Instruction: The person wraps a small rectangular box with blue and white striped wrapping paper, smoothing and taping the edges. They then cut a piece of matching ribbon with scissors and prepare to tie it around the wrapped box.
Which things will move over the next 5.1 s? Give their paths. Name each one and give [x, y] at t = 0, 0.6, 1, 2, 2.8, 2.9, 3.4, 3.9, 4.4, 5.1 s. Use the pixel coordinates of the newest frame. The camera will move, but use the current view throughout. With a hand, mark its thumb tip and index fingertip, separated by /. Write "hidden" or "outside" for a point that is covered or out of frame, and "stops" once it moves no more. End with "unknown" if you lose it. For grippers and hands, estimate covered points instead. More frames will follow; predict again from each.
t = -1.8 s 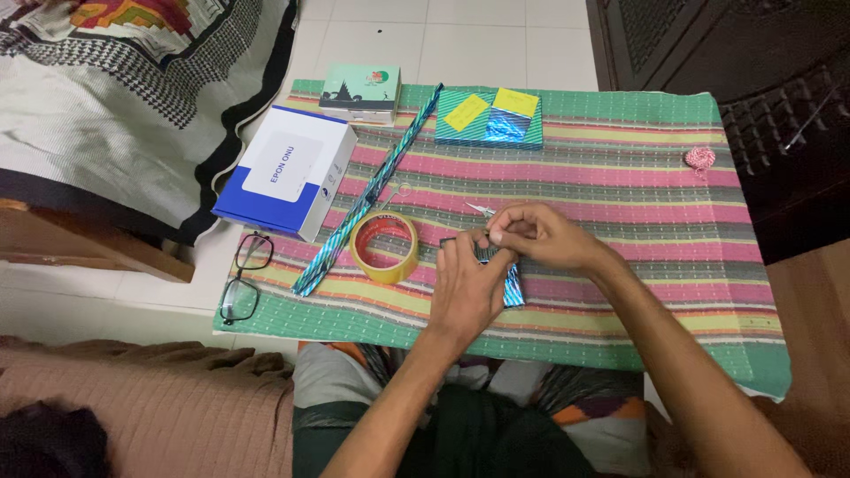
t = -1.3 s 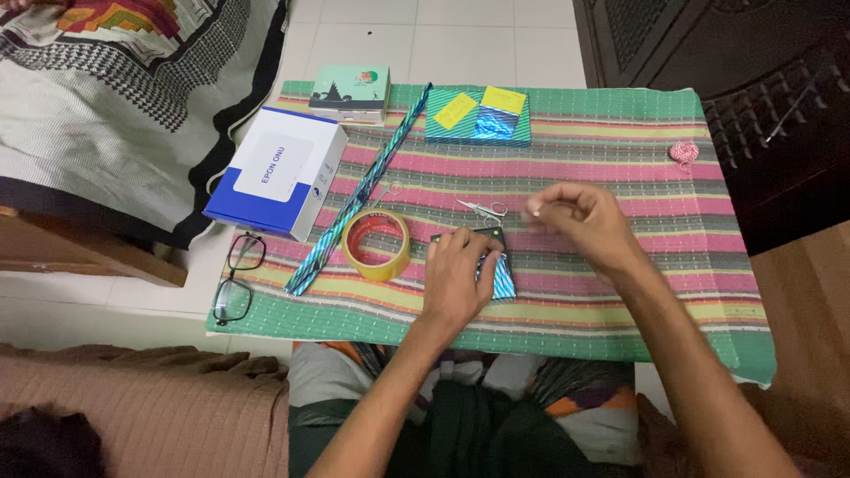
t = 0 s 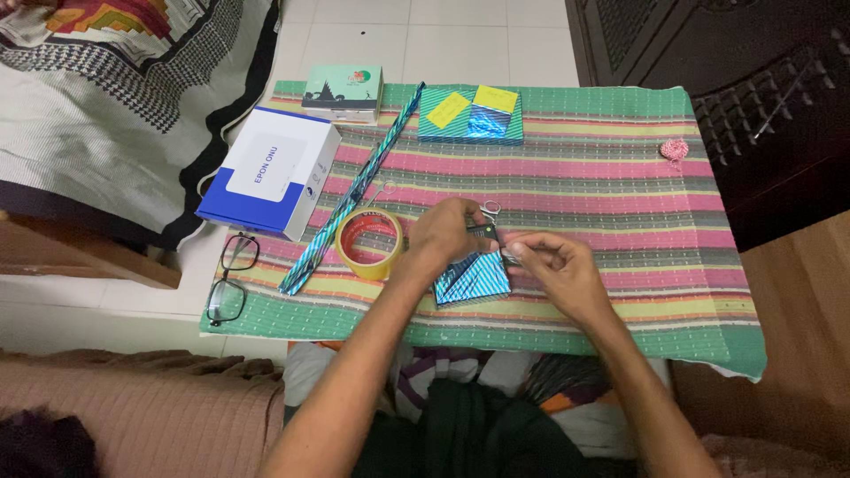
right hand: [517, 250]/[507, 241] [514, 273]/[506, 249] [516, 273]/[511, 247] [516, 268]/[510, 256] [506, 258]/[501, 236] [510, 258]/[503, 238] [509, 264]/[499, 244] [507, 261]/[497, 243] [502, 265]/[492, 245] [500, 268]/[492, 239]

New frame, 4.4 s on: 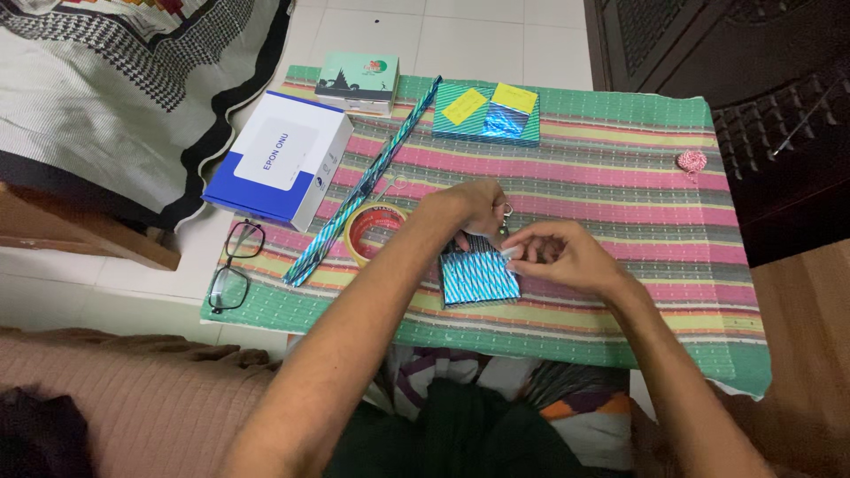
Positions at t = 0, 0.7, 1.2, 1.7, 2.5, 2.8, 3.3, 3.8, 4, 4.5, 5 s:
small piece of clear tape: [509, 254] [507, 252] [507, 250] [509, 249] [506, 245] [505, 243] stops
left hand: [501, 248]/[490, 228] [496, 250]/[491, 232] [485, 211]/[486, 203] [530, 327]/[506, 265] [526, 331]/[502, 268] stops
right hand: [513, 271]/[503, 249] [511, 274]/[504, 243] [512, 272]/[503, 239] [514, 273]/[505, 238] [512, 261]/[504, 234] [506, 255]/[499, 236] [510, 252]/[507, 230] [510, 246]/[503, 231] [504, 259]/[496, 237] [505, 254]/[500, 240] [506, 240]/[502, 236]

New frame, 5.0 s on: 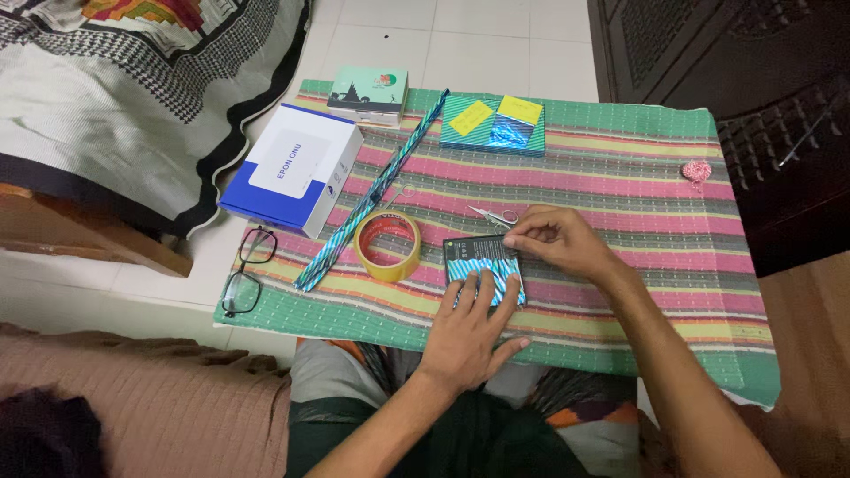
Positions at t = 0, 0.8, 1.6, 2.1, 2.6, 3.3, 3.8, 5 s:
left hand: [527, 339]/[511, 276] [530, 346]/[511, 275] [530, 347]/[512, 275] [530, 351]/[507, 273] [529, 351]/[515, 284] [529, 362]/[517, 284] [537, 364]/[517, 280] [521, 378]/[522, 282]
right hand: [511, 245]/[507, 241] [515, 225]/[510, 242] [512, 236]/[506, 232] stops

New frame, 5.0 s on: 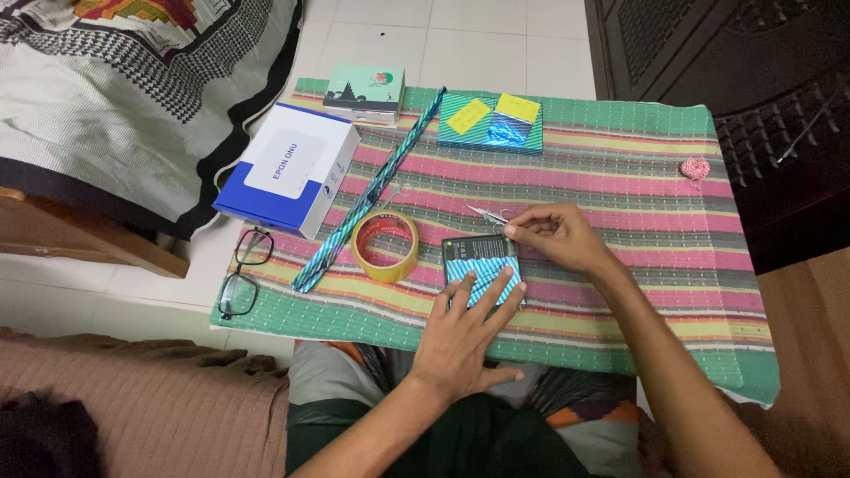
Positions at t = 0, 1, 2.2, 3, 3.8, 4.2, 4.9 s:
right hand: [510, 234]/[506, 231] [510, 235]/[505, 231] [497, 226]/[494, 228] [507, 257]/[508, 243] [498, 271]/[512, 232] [526, 261]/[537, 230] [529, 234]/[508, 234]

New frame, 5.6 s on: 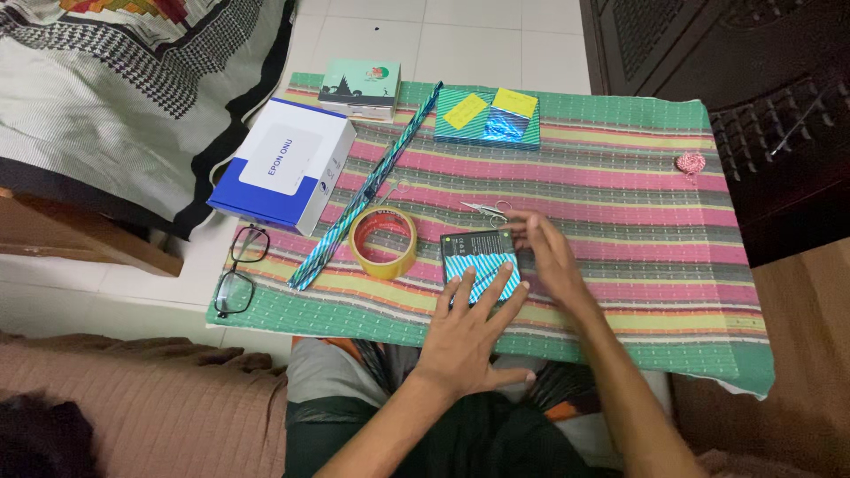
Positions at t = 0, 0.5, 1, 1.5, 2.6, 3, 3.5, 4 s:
left hand: [533, 379]/[522, 284] [512, 327]/[482, 254] [497, 334]/[461, 259] [475, 318]/[430, 267] [449, 314]/[457, 261] [438, 307]/[453, 272] [438, 313]/[448, 282] [477, 277]/[473, 241]
right hand: [534, 217]/[508, 215] [538, 235]/[527, 214] [491, 316]/[507, 257] [507, 306]/[532, 259] [516, 300]/[519, 254] [525, 297]/[530, 252] [525, 287]/[526, 260] [486, 274]/[494, 229]

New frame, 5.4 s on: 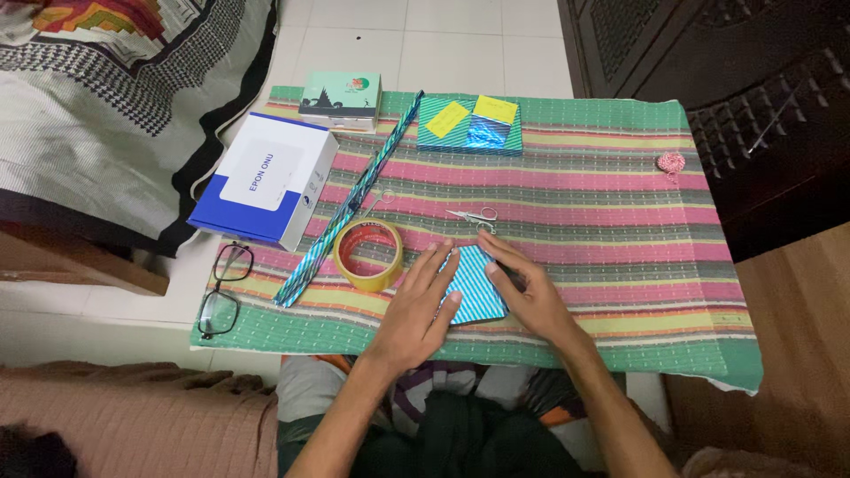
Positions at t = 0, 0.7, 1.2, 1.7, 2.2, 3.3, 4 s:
left hand: [459, 297]/[455, 252] [471, 306]/[454, 247] [465, 299]/[446, 248] [467, 325]/[447, 251] [467, 329]/[448, 252] [309, 287]/[287, 261] [296, 278]/[286, 266]
right hand: [488, 271]/[479, 240] [498, 256]/[488, 231] [472, 302]/[474, 251] [483, 323]/[475, 251] [488, 336]/[475, 252] [541, 258]/[525, 251] [528, 262]/[515, 257]

